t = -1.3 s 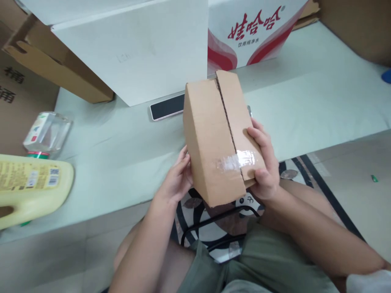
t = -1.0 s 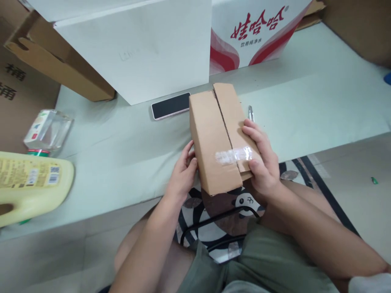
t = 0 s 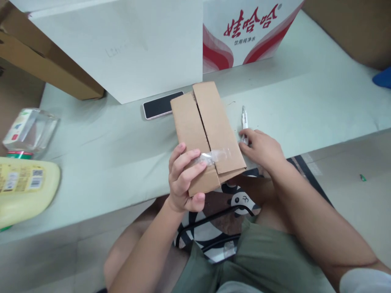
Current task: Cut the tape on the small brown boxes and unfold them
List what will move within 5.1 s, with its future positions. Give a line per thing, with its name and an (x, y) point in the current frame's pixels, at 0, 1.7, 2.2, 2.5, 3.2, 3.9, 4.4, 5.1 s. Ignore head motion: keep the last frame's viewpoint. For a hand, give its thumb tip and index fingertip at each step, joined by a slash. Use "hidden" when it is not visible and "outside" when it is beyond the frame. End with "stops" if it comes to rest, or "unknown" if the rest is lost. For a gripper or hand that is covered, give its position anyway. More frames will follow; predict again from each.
small brown cardboard box: (206, 135) (208, 138) (208, 138) (208, 137) (208, 137) (210, 136) (211, 134) (194, 131)
white utility knife: (244, 125) (231, 213) (234, 210) (227, 210) (232, 208) (233, 211) (241, 219) (271, 136)
left hand: (202, 194)/(211, 170) (205, 198)/(212, 168) (207, 199)/(212, 168) (207, 198)/(210, 167) (208, 197)/(211, 167) (210, 194)/(213, 165) (207, 194)/(209, 165) (192, 193)/(188, 163)
right hand: (242, 141)/(240, 136) (226, 251)/(230, 263) (229, 228)/(229, 257) (232, 241)/(228, 260) (226, 222)/(223, 248) (232, 230)/(219, 251) (234, 243)/(236, 269) (238, 137)/(235, 139)

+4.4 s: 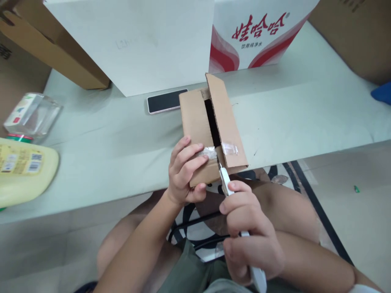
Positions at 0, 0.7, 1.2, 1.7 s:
small brown cardboard box: (213, 130) (196, 127) (177, 120) (183, 126)
white utility knife: (235, 210) (270, 139) (244, 132) (244, 132)
left hand: (204, 188)/(208, 160) (189, 186)/(188, 156) (140, 156)/(130, 147) unknown
right hand: (228, 234)/(227, 259) (238, 138)/(235, 140) (221, 145)/(217, 138) (217, 157)/(212, 140)

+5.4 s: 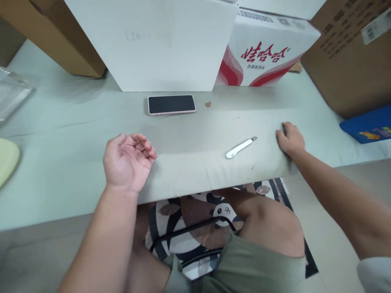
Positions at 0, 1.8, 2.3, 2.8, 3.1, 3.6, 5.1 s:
small brown cardboard box: (61, 39) outside (57, 75) (202, 150) (264, 151) (230, 165) (223, 171)
left hand: (125, 131)/(138, 141) (84, 140)/(87, 146) outside (144, 152)/(144, 121) (156, 159)/(150, 128) (146, 169)/(137, 140) (162, 177)/(149, 160)
right hand: (274, 132)/(277, 129) (50, 46)/(43, 26) unknown

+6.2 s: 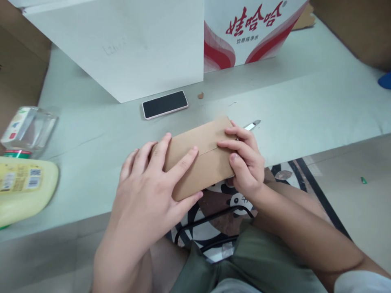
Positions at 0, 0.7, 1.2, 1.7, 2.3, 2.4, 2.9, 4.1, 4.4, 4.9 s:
small brown cardboard box: (195, 156) (116, 141) (195, 151) (211, 156) (199, 159) stops
left hand: (202, 194)/(197, 155) (88, 151)/(88, 133) (156, 153)/(177, 155) (188, 162)/(193, 169) (119, 158)/(122, 152) (123, 160)/(122, 153) (135, 167)/(128, 156) (156, 179)/(142, 166) (161, 177)/(149, 166) (160, 180)/(147, 166)
right hand: (230, 156)/(215, 146) (225, 152)/(218, 132) (232, 164)/(218, 136) (240, 166)/(221, 142) (227, 173)/(209, 150) stops

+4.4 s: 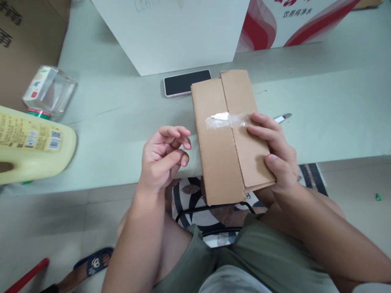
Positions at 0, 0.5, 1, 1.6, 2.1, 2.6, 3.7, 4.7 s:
white utility knife: (279, 120) (279, 120) (279, 120) (279, 120) (279, 120) (279, 120) (267, 125) (311, 169)
left hand: (187, 153)/(176, 138) (187, 155)/(175, 137) (178, 142)/(175, 141) (182, 142)/(181, 139) (179, 146)/(171, 158) (171, 147)/(176, 154) (207, 166)/(231, 144) (212, 170)/(233, 143)
right hand: (263, 160)/(244, 131) (264, 159)/(245, 130) (263, 158)/(246, 130) (263, 160)/(246, 131) (263, 156)/(245, 131) (264, 156)/(245, 131) (261, 128)/(262, 118) (254, 160)/(246, 132)

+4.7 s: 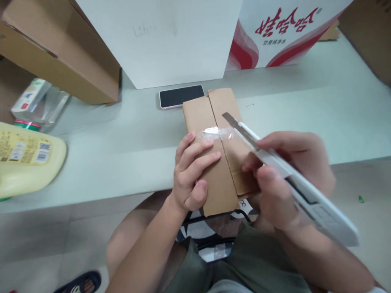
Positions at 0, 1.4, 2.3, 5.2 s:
white utility knife: (290, 179) (334, 174) (243, 125) hidden
small brown cardboard box: (220, 151) (222, 149) (194, 123) (208, 146)
left hand: (205, 181)/(224, 156) (201, 178)/(217, 157) (147, 143)/(153, 135) unknown
right hand: (242, 172)/(234, 146) (331, 190)/(302, 172) (237, 145)/(230, 138) (269, 118)/(261, 122)

